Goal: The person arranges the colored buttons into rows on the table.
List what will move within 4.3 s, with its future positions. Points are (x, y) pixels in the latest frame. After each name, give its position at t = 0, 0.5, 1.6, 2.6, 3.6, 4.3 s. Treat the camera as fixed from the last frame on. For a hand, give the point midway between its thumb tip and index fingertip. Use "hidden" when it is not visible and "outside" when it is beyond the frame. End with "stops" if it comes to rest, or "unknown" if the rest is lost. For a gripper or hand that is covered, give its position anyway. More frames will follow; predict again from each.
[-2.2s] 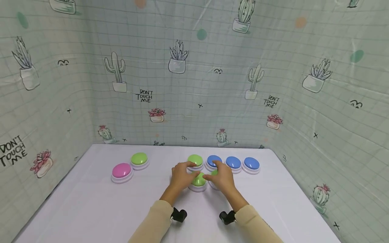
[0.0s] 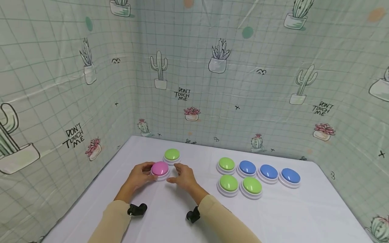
pink button with white base: (160, 170) (163, 173) (170, 175) (198, 172) (234, 174) (250, 178)
left hand: (159, 170) (160, 173) (167, 175) (194, 170) (229, 172) (243, 176)
right hand: (172, 171) (171, 171) (176, 174) (204, 171) (240, 174) (256, 177)

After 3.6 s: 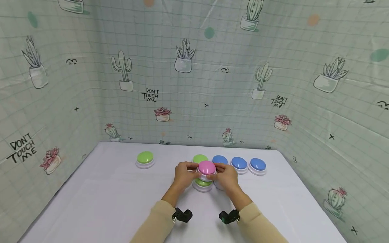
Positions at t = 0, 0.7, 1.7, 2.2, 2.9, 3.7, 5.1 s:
pink button with white base: (207, 169) (222, 171) (241, 173) (248, 176) (249, 180) (249, 180) (248, 184)
left hand: (202, 168) (215, 171) (233, 175) (240, 178) (248, 187) (249, 188) (244, 198)
right hand: (212, 169) (227, 170) (245, 173) (252, 176) (253, 179) stops

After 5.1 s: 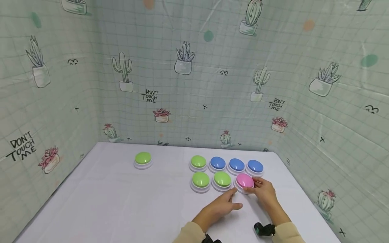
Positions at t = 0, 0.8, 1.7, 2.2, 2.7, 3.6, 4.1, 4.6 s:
green button with white base: (143, 159) (143, 159) (143, 159) (144, 160) (148, 162) (156, 170) (158, 173) (160, 177)
left hand: (241, 195) (166, 173) (140, 160) (143, 159) (147, 161) (154, 169) (155, 173) (156, 177)
right hand: (249, 181) (208, 162) (158, 167) (156, 170) (157, 169) (162, 170) (165, 172) (166, 176)

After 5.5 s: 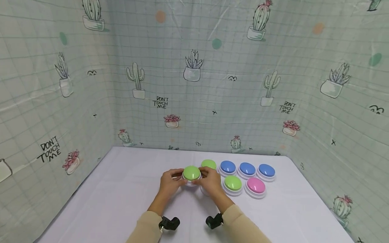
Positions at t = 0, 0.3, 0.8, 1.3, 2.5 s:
green button with white base: (191, 175) (203, 173) (229, 170) (257, 174) (278, 188)
left hand: (188, 175) (198, 173) (222, 173) (252, 181) (279, 197)
right hand: (197, 174) (209, 173) (234, 170) (261, 175) (280, 187)

